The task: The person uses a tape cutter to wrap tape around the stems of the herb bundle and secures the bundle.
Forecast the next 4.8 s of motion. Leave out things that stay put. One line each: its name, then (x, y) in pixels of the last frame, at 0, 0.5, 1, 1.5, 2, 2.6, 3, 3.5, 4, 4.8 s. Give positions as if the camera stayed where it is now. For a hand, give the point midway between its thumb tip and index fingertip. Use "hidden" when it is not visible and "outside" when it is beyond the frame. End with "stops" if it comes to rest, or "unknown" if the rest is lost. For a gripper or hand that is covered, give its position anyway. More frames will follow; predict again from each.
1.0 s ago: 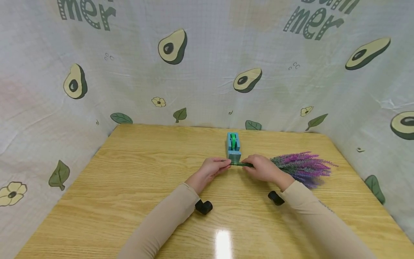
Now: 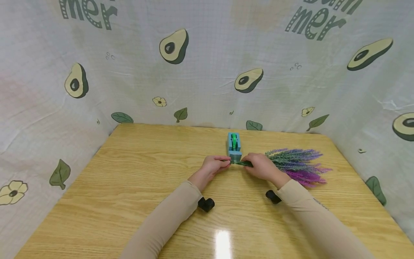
left hand: (232, 161) (232, 159) (231, 157) (234, 155) (235, 155) (235, 156) (231, 161) (235, 167) (236, 167) (235, 171)
right hand: (245, 166) (247, 164) (241, 158) (241, 157) (239, 157) (242, 158) (241, 165) (241, 171) stops

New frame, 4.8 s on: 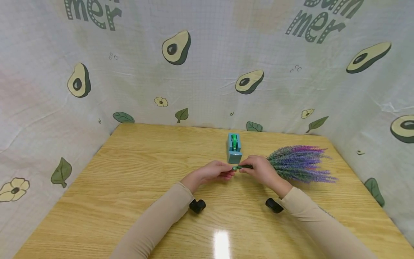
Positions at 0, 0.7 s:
purple lavender bundle: (289, 163) (289, 173)
left hand: (235, 171) (227, 174)

